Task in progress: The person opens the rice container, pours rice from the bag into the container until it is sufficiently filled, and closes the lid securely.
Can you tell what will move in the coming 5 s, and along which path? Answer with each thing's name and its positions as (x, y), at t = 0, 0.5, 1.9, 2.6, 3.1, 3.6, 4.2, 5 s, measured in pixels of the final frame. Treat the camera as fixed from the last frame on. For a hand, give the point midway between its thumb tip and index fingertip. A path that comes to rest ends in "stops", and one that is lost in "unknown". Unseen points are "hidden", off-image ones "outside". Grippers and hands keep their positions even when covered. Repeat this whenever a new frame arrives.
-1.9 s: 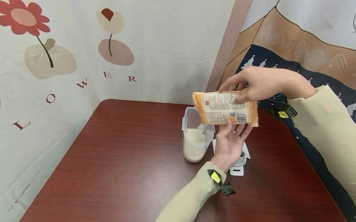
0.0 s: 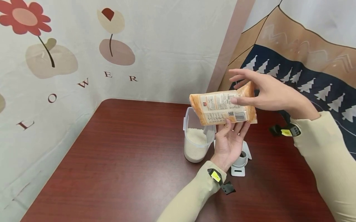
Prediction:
orange and white rice bag: (224, 107) (224, 106) (222, 107) (218, 106) (218, 103) (217, 106) (215, 107) (212, 104)
left hand: (224, 113) (224, 112) (233, 118) (235, 127) (226, 129) (206, 116) (201, 109) (198, 106)
right hand: (227, 87) (239, 89) (236, 94) (228, 93) (226, 91) (223, 92) (218, 95) (220, 90)

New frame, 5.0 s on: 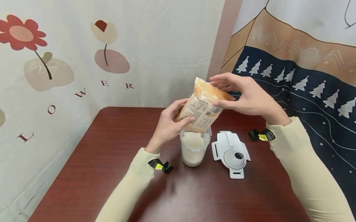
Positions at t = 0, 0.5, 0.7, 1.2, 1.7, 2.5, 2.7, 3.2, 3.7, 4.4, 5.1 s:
orange and white rice bag: (202, 107) (198, 104) (198, 104) (196, 104) (197, 105) (197, 102) (198, 102) (197, 102) (201, 108) (208, 109) (210, 96)
left hand: (189, 110) (184, 107) (183, 107) (181, 107) (181, 107) (178, 109) (178, 111) (176, 110) (180, 107) (179, 106) (175, 106)
right hand: (208, 93) (211, 92) (208, 94) (206, 94) (207, 96) (209, 93) (210, 94) (214, 95) (215, 100) (224, 105) (226, 104)

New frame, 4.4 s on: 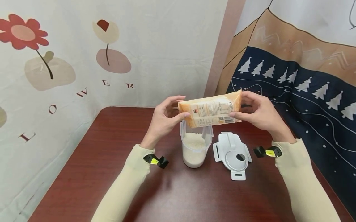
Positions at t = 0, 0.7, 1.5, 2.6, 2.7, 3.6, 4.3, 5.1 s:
orange and white rice bag: (211, 110) (213, 97) (205, 94) (207, 102) (206, 103) (233, 96) (257, 102) (264, 116)
left hand: (182, 106) (178, 106) (194, 109) (194, 113) (194, 113) (187, 122) (180, 135) (183, 140)
right hand: (227, 106) (229, 105) (215, 111) (212, 110) (212, 110) (236, 103) (259, 105) (268, 118)

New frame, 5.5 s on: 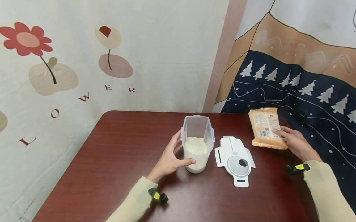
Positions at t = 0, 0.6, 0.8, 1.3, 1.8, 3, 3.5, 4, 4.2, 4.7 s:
orange and white rice bag: (267, 128) (264, 134) (264, 136) (263, 137) (260, 136) stops
right hand: (273, 127) (273, 133) (273, 132) (273, 129) (263, 124) (231, 140) (229, 143) (227, 142) (228, 142) (232, 136)

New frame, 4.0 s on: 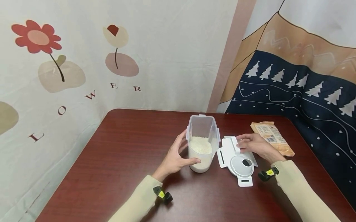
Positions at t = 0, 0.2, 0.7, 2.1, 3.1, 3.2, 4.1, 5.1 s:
white container lid with spout: (239, 158) (239, 158) (242, 153) (238, 131) (212, 129) (210, 130) (205, 135) (204, 135)
right hand: (232, 142) (233, 142) (237, 136) (238, 111) (211, 110) (209, 111) (202, 116) (201, 117)

